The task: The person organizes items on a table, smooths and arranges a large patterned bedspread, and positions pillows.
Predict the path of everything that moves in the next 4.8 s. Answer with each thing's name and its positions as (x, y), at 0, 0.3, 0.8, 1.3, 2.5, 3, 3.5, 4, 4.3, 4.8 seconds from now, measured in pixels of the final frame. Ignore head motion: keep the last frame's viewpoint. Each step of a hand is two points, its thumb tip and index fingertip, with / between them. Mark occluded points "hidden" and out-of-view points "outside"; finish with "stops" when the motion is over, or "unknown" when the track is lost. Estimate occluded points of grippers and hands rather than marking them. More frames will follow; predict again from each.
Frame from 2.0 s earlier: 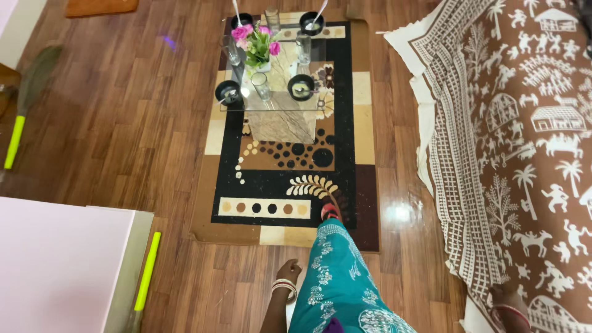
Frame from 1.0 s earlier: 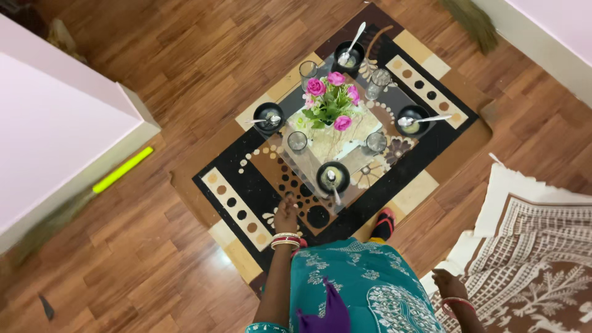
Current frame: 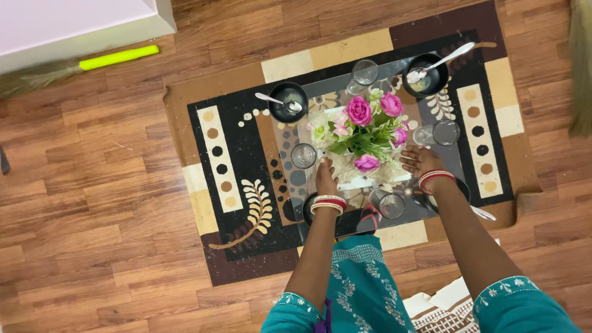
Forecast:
vase of pink flowers: (366, 132) (366, 132) (369, 135) (383, 142) stops
steel spoon: (477, 211) (477, 211) (477, 211) (477, 211) (477, 211) (477, 211) (477, 211) (477, 211) (460, 204) (448, 210)
left hand: (322, 160)/(327, 158) (321, 148)/(332, 144) (325, 142)/(340, 139) (340, 152)/(353, 148) (347, 177)/(345, 168) (375, 210)/(375, 200) (376, 212)/(373, 202) (381, 222)/(364, 210) (398, 258)/(382, 245) (433, 221)/(417, 207)
right hand: (420, 148)/(407, 149) (416, 131)/(404, 128) (407, 130)/(391, 133) (421, 138)/(407, 138) (429, 155)/(405, 163) (403, 200)/(397, 192) (399, 198)/(391, 191) (420, 199)/(413, 193) (480, 211)/(484, 201) (477, 205)/(478, 199)

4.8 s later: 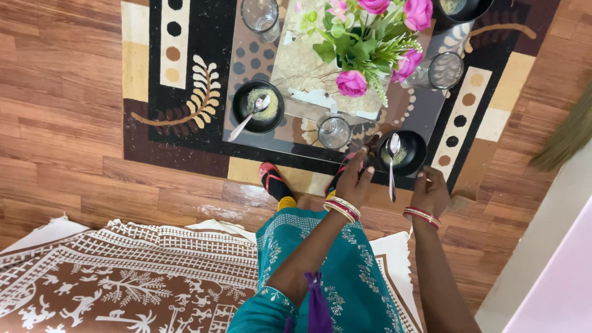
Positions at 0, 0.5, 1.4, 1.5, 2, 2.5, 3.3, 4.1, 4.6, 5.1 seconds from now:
black bowl: (402, 153) (411, 153) stops
steel spoon: (392, 165) (401, 167) (418, 164) (418, 162) (421, 167) stops
left hand: (372, 169)/(364, 150) (397, 163)/(385, 145) (403, 167)/(385, 149) (403, 167)/(385, 149) (329, 180)/(328, 169) (197, 125)/(215, 110) (211, 118)/(234, 106) (313, 161)/(303, 126) (322, 149)/(321, 128) (338, 162)/(316, 131)
right hand: (422, 173)/(426, 168) (432, 155)/(432, 151) (433, 178)/(437, 176) (435, 171)/(442, 165) (400, 165)/(398, 159) (292, 122)/(300, 95) (285, 121)/(293, 94) (335, 158)/(368, 124) (330, 152)/(353, 113) (367, 148)/(393, 118)

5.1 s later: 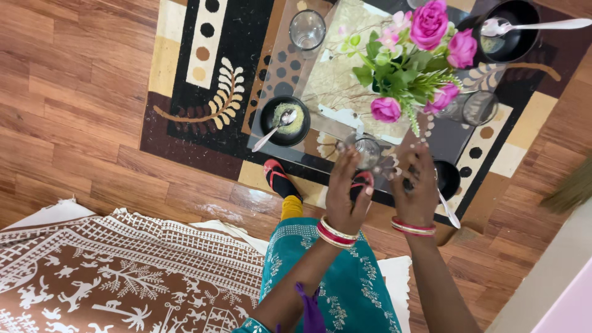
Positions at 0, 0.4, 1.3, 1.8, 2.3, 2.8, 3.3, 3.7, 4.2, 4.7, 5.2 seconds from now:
vase of pink flowers: (407, 70) (407, 70) (407, 70) (407, 70) (407, 70) (402, 73) (403, 57) (408, 57) (406, 56) (410, 45) (410, 45)
left hand: (366, 185)/(348, 151) (472, 147)/(449, 113) (468, 131)/(451, 119) (468, 153)/(446, 122) (345, 98)/(339, 85) (362, 90)/(364, 89) (362, 74)/(366, 72) (362, 71)/(367, 72) (363, 65)/(365, 68) (440, 144)/(436, 116) (475, 128)/(447, 104)
right hand: (391, 172)/(422, 147) (456, 125)/(513, 87) (456, 132)/(492, 93) (475, 137)/(512, 109) (413, 124)/(409, 113) (404, 102)/(405, 95) (401, 91)/(399, 85) (397, 90)/(399, 82) (397, 93)/(400, 83) (483, 132)/(479, 120) (457, 138)/(491, 101)

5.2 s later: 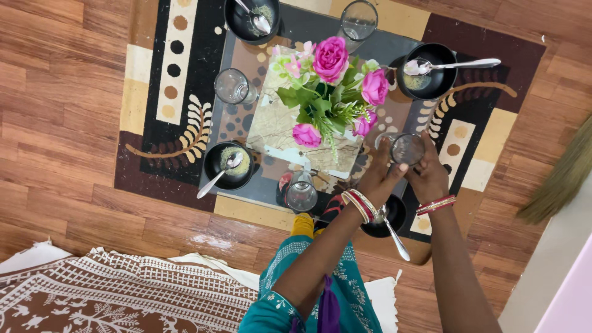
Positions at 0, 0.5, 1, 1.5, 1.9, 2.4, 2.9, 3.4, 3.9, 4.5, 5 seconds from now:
brown and white patterned bedspread: (125, 296) (125, 296) (125, 296) (125, 296) (125, 296) (125, 296) (125, 296) (125, 296) (125, 296) outside outside
left hand: (404, 166)/(383, 139) (408, 174)/(379, 141) (270, 279)/(268, 264) outside outside outside outside outside outside outside outside
right hand: (398, 171)/(425, 134) (404, 166)/(429, 127) (431, 233)/(439, 212) (280, 290)/(269, 272) (186, 327)/(188, 308) (92, 280)/(101, 267) outside outside outside outside outside

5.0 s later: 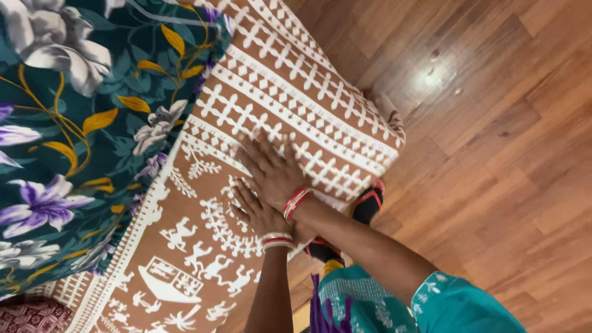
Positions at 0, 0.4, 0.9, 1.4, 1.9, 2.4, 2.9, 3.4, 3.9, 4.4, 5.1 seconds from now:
brown and white patterned bedspread: (213, 227) (192, 235) (194, 242) (198, 249) (195, 251) (191, 259) (191, 261) (182, 267) (182, 267) (185, 263) (187, 263)
left hand: (290, 193)/(247, 180) (297, 193)/(258, 174) (304, 192)/(268, 172) (308, 193)/(271, 172) (304, 188)/(267, 169) (275, 209)/(244, 189) (275, 191)/(238, 171) (226, 207)/(183, 204) (192, 238)/(162, 242) (196, 236)/(169, 237) (194, 236)/(173, 233)
right hand: (257, 169)/(255, 135) (276, 139)/(287, 104) (304, 103)/(329, 66) (334, 125)/(353, 92) (329, 139)/(351, 101) (288, 172)/(285, 144) (286, 173)/(285, 142) (282, 174)/(283, 142) (279, 174)/(283, 144) (234, 160)/(228, 127) (247, 148)/(262, 109)

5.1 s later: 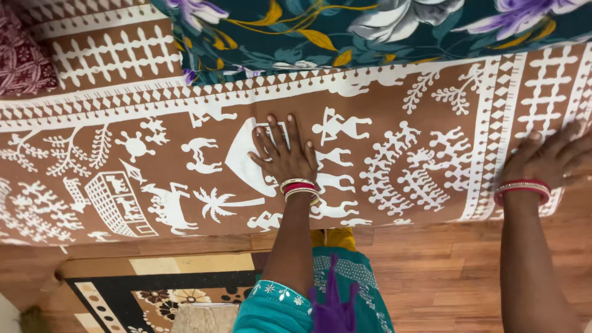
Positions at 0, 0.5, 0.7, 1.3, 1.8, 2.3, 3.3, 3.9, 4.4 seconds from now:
brown and white patterned bedspread: (278, 157) (280, 157) (279, 155) (288, 153) (293, 158) (277, 166) (241, 161) (240, 162) (199, 159)
left hand: (308, 138)/(290, 115) (306, 141)/(289, 119) (304, 140)/(287, 118) (301, 137)/(284, 115) (304, 139)/(286, 116) (316, 144)/(293, 118) (175, 131)/(140, 106) (179, 124)/(145, 91) (154, 161)/(121, 149)
right hand: (522, 124)/(563, 107) (452, 113)/(481, 82) (430, 152)/(460, 127) (482, 179)/(509, 160) (506, 185)/(539, 163) (326, 180)/(328, 155) (331, 181)/(341, 152) (332, 180)/(340, 152) (204, 176)/(211, 145)

